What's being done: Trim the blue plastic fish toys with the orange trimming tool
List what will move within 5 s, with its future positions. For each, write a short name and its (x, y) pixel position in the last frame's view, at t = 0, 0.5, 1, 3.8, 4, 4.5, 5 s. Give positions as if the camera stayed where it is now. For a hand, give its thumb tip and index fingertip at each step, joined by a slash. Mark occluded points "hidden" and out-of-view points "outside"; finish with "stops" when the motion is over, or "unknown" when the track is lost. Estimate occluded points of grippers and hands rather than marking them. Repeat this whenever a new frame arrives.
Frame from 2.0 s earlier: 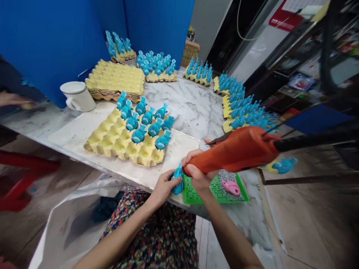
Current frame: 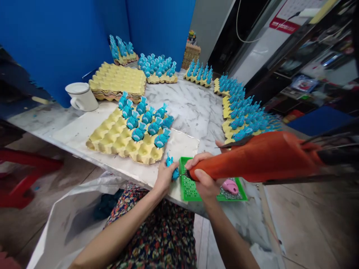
orange electric tool: (258, 159) (227, 156) (244, 150) hidden (223, 155) (223, 143) (222, 147)
blue plastic fish toy: (139, 134) (139, 134) (139, 134) (139, 134) (139, 134) (146, 142) (170, 176)
left hand: (181, 162)/(176, 163) (182, 162)/(177, 161) (187, 170)/(182, 169) (129, 170)/(132, 165) (142, 139)/(137, 128) (150, 142)/(147, 139) (175, 171)/(171, 176)
right hand: (195, 167)/(196, 166) (187, 167)/(198, 155) (193, 171)/(195, 157) unknown

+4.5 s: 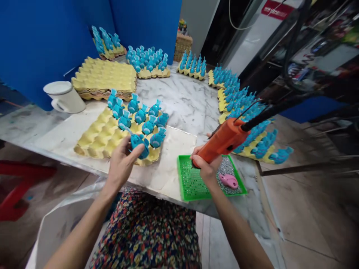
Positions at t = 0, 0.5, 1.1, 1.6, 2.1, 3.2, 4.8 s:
orange electric tool: (221, 140) (221, 145) (253, 141) (234, 147) (223, 148) hidden (230, 153)
blue plastic fish toy: (139, 145) (168, 178) (174, 178) (173, 179) (173, 181) (170, 175) (173, 171)
left hand: (144, 145)/(141, 141) (173, 173)/(170, 178) (179, 174)/(180, 174) (178, 175)/(178, 176) (177, 175)/(176, 180) (181, 171)/(174, 169) (182, 163)/(178, 164)
right hand: (194, 155)/(196, 156) (194, 155)/(199, 154) (196, 157)/(196, 156) (184, 162)/(185, 159) (178, 164)/(181, 161) unknown

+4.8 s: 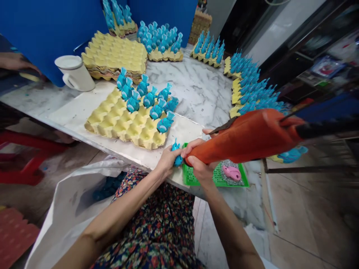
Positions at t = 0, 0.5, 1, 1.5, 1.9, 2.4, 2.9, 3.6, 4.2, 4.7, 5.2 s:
orange electric tool: (244, 138) (237, 138) (238, 144) (280, 147) (254, 147) (296, 124) (293, 132) (288, 144) (256, 151) hidden hidden
blue plastic fish toy: (177, 155) (177, 156) (177, 156) (177, 155) (177, 155) (184, 170) (178, 158) (177, 156) (177, 154) (175, 156) (122, 194)
right hand: (187, 155)/(189, 153) (199, 149)/(201, 150) (201, 150)/(201, 152) (197, 157)/(197, 156) (188, 159)/(189, 157) (222, 146)/(224, 143) unknown

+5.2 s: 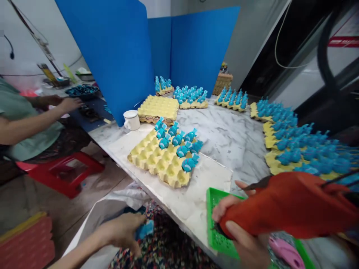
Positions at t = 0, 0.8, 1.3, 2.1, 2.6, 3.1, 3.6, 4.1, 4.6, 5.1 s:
orange electric tool: hidden (266, 181) (266, 184) (302, 194) (276, 190) (260, 186) (258, 179) (265, 190) (323, 209) (282, 201)
blue plastic fish toy: (164, 142) (168, 144) (199, 207) (203, 211) (203, 209) (202, 211) (198, 204) (198, 203) (202, 197) (204, 197)
left hand: (147, 250)/(152, 230) (173, 145)/(169, 144) (207, 203)/(206, 203) (213, 209)/(211, 207) (212, 207)/(209, 209) (210, 205)/(205, 211) (210, 201)/(208, 200) (211, 198)/(204, 198) (211, 190)/(205, 190) (212, 192)/(205, 190)

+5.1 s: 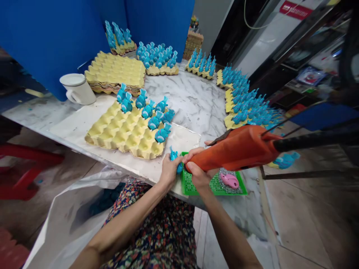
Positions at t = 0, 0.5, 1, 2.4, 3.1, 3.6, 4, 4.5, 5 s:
orange electric tool: (236, 150) (234, 140) (220, 140) (223, 144) (231, 155) (222, 154) (244, 160) (227, 148) (229, 137)
right hand: (188, 162)/(192, 157) (192, 162)/(193, 155) (192, 150)/(196, 153) (195, 151)/(197, 153) (185, 166)/(185, 164) (179, 168)/(180, 166) (188, 188)/(187, 172) (194, 164)/(207, 141) (199, 149)/(201, 150)

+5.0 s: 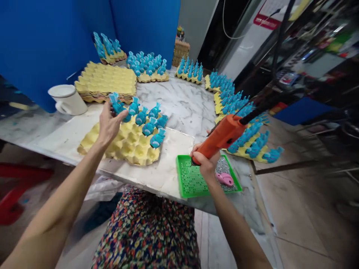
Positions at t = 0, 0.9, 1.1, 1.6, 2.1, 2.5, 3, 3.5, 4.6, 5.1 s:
orange electric tool: (220, 138) (215, 142) (232, 139) (219, 145) (210, 145) (213, 142) (214, 149) (243, 149) (223, 147) (216, 153)
blue plastic fish toy: (119, 109) (174, 177) (174, 176) (173, 177) (172, 180) (167, 179) (168, 175) (171, 171) (173, 175) (172, 174)
left hand: (128, 111)/(122, 108) (181, 172)/(181, 171) (180, 172)/(180, 172) (178, 172)/(177, 175) (178, 172)/(175, 178) (176, 172)/(173, 172) (177, 169)/(170, 170) (178, 164)/(172, 164) (183, 171)/(179, 170) (179, 165)/(175, 168)
right hand: (194, 152)/(196, 152) (192, 151)/(194, 153) (195, 151)/(196, 152) (180, 159)/(182, 159) (177, 161)/(180, 156) (187, 158)/(189, 159) (188, 158)/(193, 156) (194, 162)/(194, 161) (186, 172)/(185, 170) (189, 164)/(193, 165)

